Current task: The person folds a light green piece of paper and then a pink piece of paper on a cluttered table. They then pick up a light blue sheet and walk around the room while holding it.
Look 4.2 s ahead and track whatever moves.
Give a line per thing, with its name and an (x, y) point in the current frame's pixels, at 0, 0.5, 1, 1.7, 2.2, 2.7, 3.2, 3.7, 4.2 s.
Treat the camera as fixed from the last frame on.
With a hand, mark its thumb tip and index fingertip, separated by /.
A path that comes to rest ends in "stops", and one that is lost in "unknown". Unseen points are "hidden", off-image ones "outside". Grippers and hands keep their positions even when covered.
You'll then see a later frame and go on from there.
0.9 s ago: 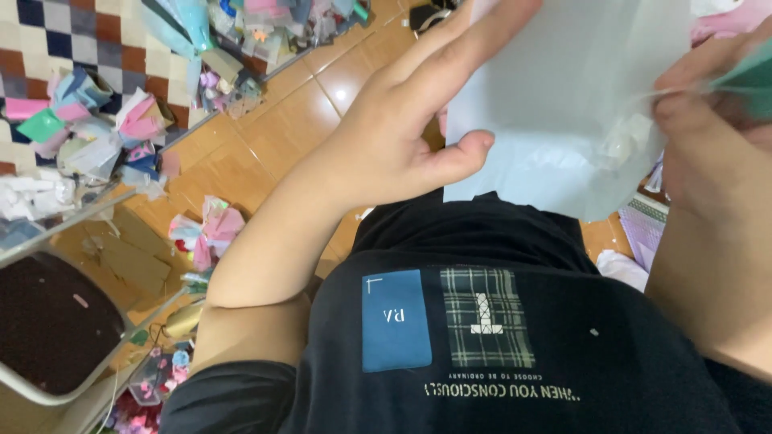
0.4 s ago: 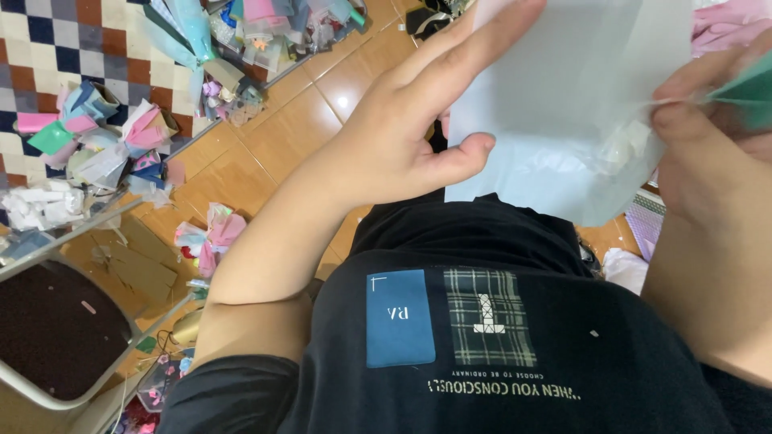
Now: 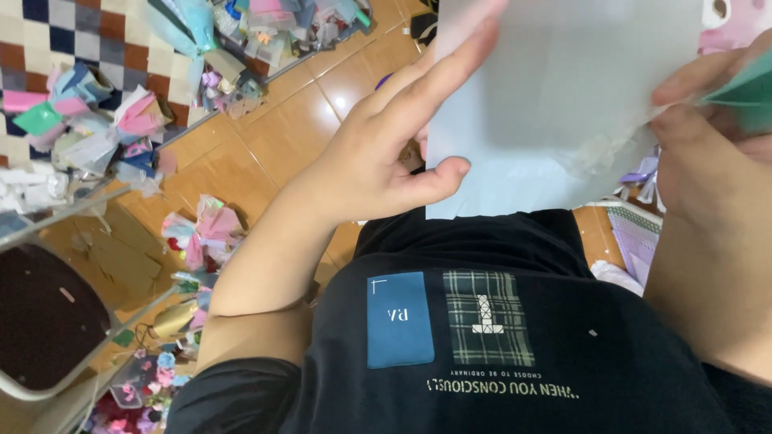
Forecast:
light blue sheet: (557, 102) (460, 121) (401, 146) (384, 154) (520, 71) (165, 107) outside outside outside
green sheet with gold border: (745, 94) (680, 67) (619, 44) (577, 28) outside outside outside outside outside
crumpled clear tape: (606, 147) (556, 140) (502, 147) (484, 137) (626, 59) outside outside outside hidden
left hand: (471, 151)/(485, 43) (401, 184)/(366, 65) (353, 205)/(299, 92) (347, 210)/(286, 113) (460, 154)/(431, 42) (211, 195)/(57, 148) outside outside outside
right hand: (666, 110)/(720, 71) (611, 93)/(651, 46) (543, 94)/(578, 47) (514, 89)/(539, 36) (657, 8)/outside outside outside outside outside

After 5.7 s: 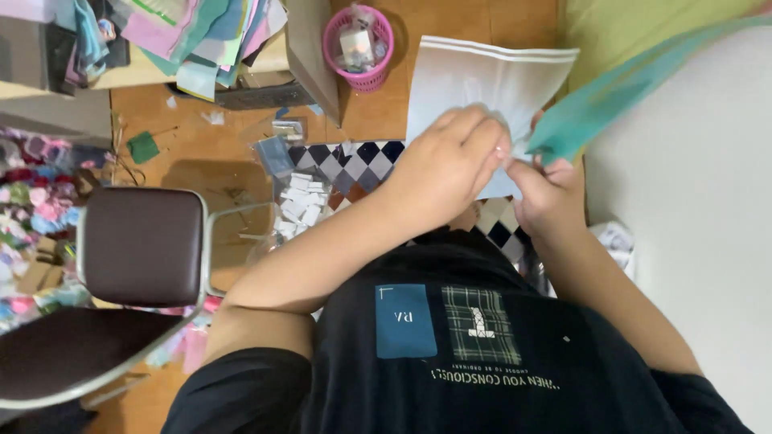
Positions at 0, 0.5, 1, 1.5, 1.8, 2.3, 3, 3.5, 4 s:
light blue sheet: (485, 102) outside outside outside outside outside outside outside (214, 111)
green sheet with gold border: (627, 84) outside outside outside outside outside outside outside (195, 57)
crumpled clear tape: (513, 147) outside outside (348, 8) hidden hidden hidden hidden hidden
left hand: (506, 149)/(498, 153) outside outside outside/(349, 12) (356, 41)/(347, 47) (362, 35)/(352, 30) outside outside (224, 128)/(221, 108)
right hand: (506, 165)/(530, 122) outside outside outside outside outside outside outside (285, 58)/(282, 57)

